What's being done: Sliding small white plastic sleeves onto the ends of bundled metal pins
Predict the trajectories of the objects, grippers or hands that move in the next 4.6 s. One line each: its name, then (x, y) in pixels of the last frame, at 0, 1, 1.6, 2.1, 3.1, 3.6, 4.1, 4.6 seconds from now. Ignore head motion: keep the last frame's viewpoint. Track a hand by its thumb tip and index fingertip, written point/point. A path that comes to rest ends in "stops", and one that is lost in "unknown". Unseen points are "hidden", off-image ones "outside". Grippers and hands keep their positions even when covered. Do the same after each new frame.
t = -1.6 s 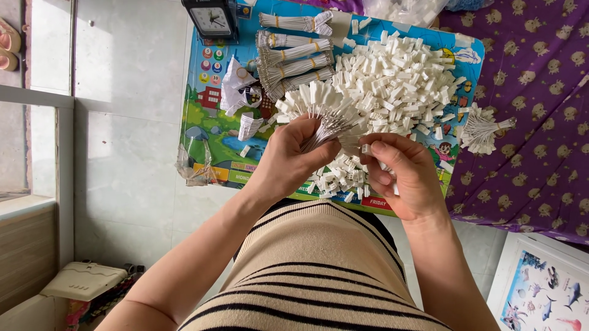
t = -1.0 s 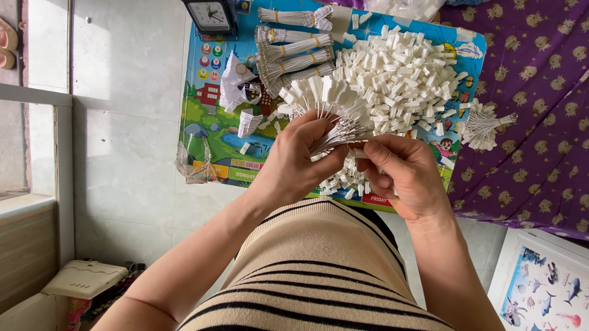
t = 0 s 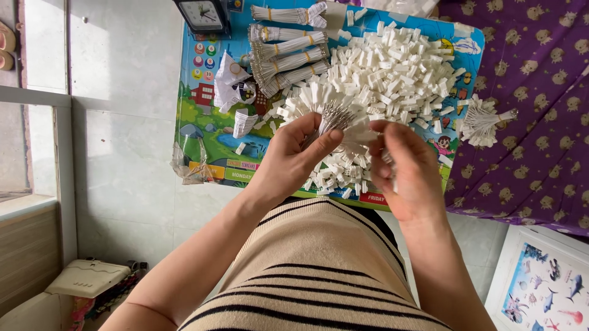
bundle of white wires with metal pins and sleeves: (329, 117) (320, 118) (324, 119) (328, 121) (329, 121) (316, 115) (314, 117) (309, 116)
handful of small white plastic sleeves: (390, 167) (383, 187) (371, 195) (389, 184) (380, 189) (404, 181) (401, 183) (391, 182)
left hand: (342, 136)/(337, 149) (337, 151)/(328, 150) (336, 150)/(329, 151) (347, 155)/(339, 155) (350, 156)/(340, 151) (334, 142)/(327, 145) (329, 146)/(322, 145) (321, 145)/(315, 144)
right hand: (393, 131)/(372, 126) (364, 152)/(357, 138) (349, 166)/(345, 142) (377, 140)/(372, 132) (363, 148)/(359, 153) (394, 157)/(382, 136) (392, 159)/(383, 143) (397, 158)/(378, 139)

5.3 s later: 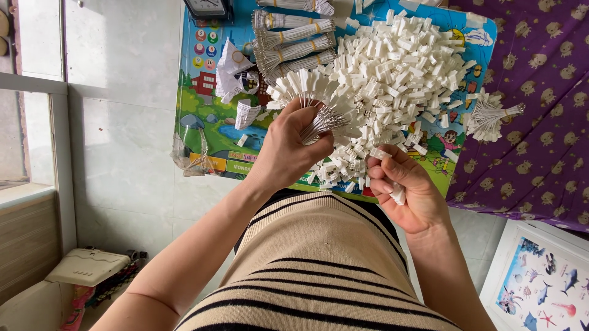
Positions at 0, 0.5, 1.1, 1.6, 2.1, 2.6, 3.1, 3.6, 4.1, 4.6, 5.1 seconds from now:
bundle of white wires with metal pins and sleeves: (318, 110) (324, 113) (335, 119) (339, 120) (333, 113) (331, 116) (339, 121) (342, 121) (342, 123) (337, 117) (342, 128)
handful of small white plastic sleeves: (397, 191) (394, 184) (392, 181) (384, 181) (408, 154) (392, 168) (393, 173) (391, 177) (384, 178) (417, 171) (401, 183)
left hand: (328, 142)/(319, 142) (340, 144)/(325, 146) (353, 152)/(344, 146) (360, 155)/(350, 149) (351, 135)/(336, 149) (350, 145)/(332, 151) (356, 156)/(344, 157) (357, 156)/(346, 161) (361, 154)/(342, 164) (352, 140)/(338, 149) (355, 162)/(341, 164)
right hand: (384, 164)/(378, 152) (381, 158)/(368, 143) (381, 145)/(379, 147) (371, 145)/(371, 148) (422, 143)/(407, 128) (399, 144)/(378, 127) (396, 139)/(391, 138) (388, 144)/(387, 142) (376, 148)/(378, 145) (409, 151)/(407, 134) (390, 150)/(377, 144)

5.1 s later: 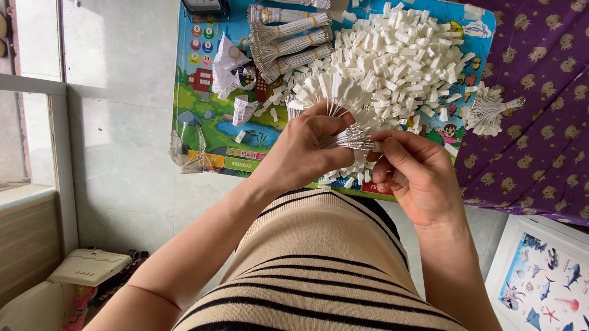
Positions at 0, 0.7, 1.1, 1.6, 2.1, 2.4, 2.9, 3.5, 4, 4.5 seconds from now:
handful of small white plastic sleeves: (399, 176) (386, 179) (411, 166) (386, 165) (381, 166) (380, 155) (384, 158) (385, 162) (380, 161) (378, 160)
left hand: (351, 155)/(338, 158) (358, 157)/(338, 158) (354, 128)/(345, 144) (346, 149)/(330, 149) (349, 149)/(339, 153) (350, 149)/(343, 151) (349, 152)/(335, 155) (351, 159)/(336, 159) (357, 155)/(346, 156) (361, 146)/(351, 155)
right hand: (387, 143)/(373, 137) (372, 146)/(364, 144) (415, 133)/(404, 121) (382, 154)/(376, 149) (373, 152)/(366, 143) (388, 145)/(374, 132) (392, 144)/(386, 141) (394, 142)/(384, 139) (384, 147)/(381, 138) (378, 144)/(377, 137)

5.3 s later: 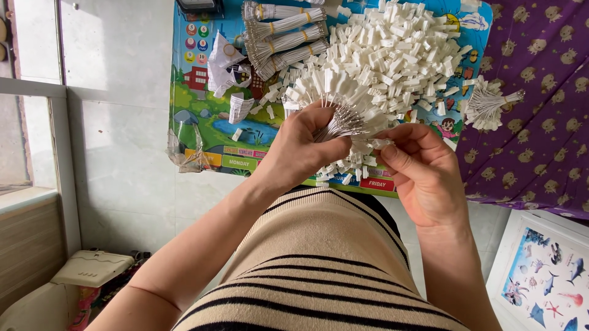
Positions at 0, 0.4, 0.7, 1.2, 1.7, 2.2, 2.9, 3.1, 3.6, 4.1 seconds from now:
bundle of white wires with metal pins and sleeves: (334, 113) (335, 118) (335, 118) (302, 92) (290, 93) (284, 96) (285, 99) (282, 98) (283, 97) (296, 98)
handful of small white plastic sleeves: hidden hidden hidden hidden hidden hidden hidden hidden (346, 127) (376, 114)
left hand: (354, 143)/(335, 150) (355, 149)/(331, 156) (354, 149)/(334, 157) (321, 104)/(310, 124) (303, 107)/(297, 120) (298, 106)/(287, 126) (304, 105)/(285, 129) (298, 105)/(281, 129) (289, 103)/(286, 108) (311, 112)/(305, 123)
right hand: (387, 147)/(391, 134) (372, 151)/(384, 134) (368, 149)/(378, 134) (340, 178)/(345, 159) (320, 183)/(316, 167) (312, 167)/(314, 155) (314, 158)/(312, 144) (318, 151)/(316, 141) (329, 126)/(332, 125) (378, 96)/(371, 92)

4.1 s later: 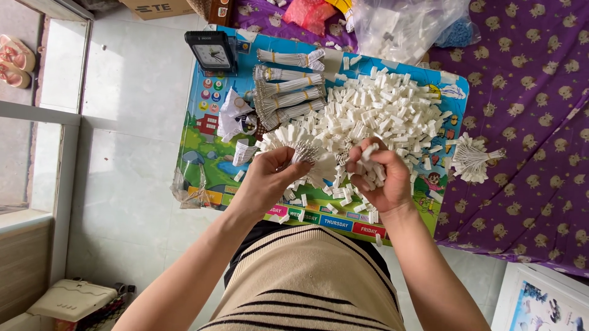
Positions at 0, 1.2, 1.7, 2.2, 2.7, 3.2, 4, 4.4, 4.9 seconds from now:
bundle of white wires with metal pins and sleeves: (299, 153) (304, 155) (315, 151) (318, 152) (312, 151) (320, 155) stops
handful of small white plastic sleeves: (370, 168) (354, 184) (359, 182) (363, 189) (381, 193) (375, 198) (375, 191) stops
left hand: (312, 166)/(306, 175) (322, 177)/(311, 184) (329, 180)/(315, 189) (334, 177)/(323, 182) (333, 170)/(322, 181) (334, 176)/(318, 191) (332, 178)/(323, 192) (329, 178)/(322, 193) (338, 166)/(320, 190)
right hand: (372, 153)/(366, 149) (332, 172)/(328, 169) (342, 175)/(334, 173) (344, 173)/(338, 174) (383, 170)/(359, 156) (370, 168)/(361, 170) (364, 169)/(364, 165) (355, 174)/(354, 167) (354, 173)/(351, 166)

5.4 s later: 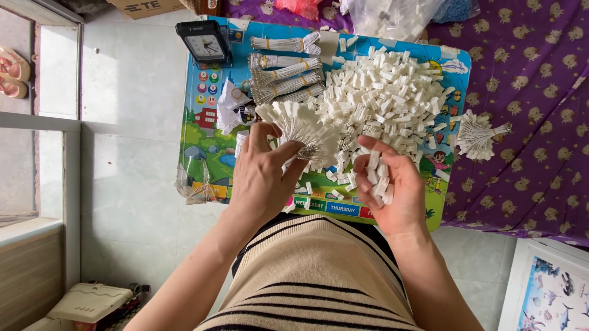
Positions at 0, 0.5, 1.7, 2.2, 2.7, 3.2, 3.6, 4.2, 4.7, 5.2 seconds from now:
bundle of white wires with metal pins and sleeves: (299, 138) (299, 147) (308, 174) (314, 169) (308, 179) (312, 181) (311, 195) (326, 207) (323, 204) (321, 204)
handful of small white plastic sleeves: (379, 177) (370, 191) (386, 190) (377, 190) (374, 194) (393, 189) (384, 211) (382, 190) (374, 208) (368, 213)
left hand: (301, 155)/(301, 148) (297, 159)/(290, 157) (328, 184)/(320, 198) (334, 181)/(308, 196) (327, 181)/(327, 205) (324, 169)/(327, 182) (318, 173)/(327, 195) (339, 207)/(348, 196) (338, 207)/(331, 209) (337, 205)/(331, 205)
right hand: (384, 156)/(362, 144) (351, 176)/(338, 160) (364, 173)/(351, 162) (350, 181)/(338, 178) (352, 181)/(341, 180) (398, 161)/(379, 157) (374, 186)/(355, 173) (362, 188)/(362, 174) (350, 196)/(344, 193) (352, 194)/(346, 190)

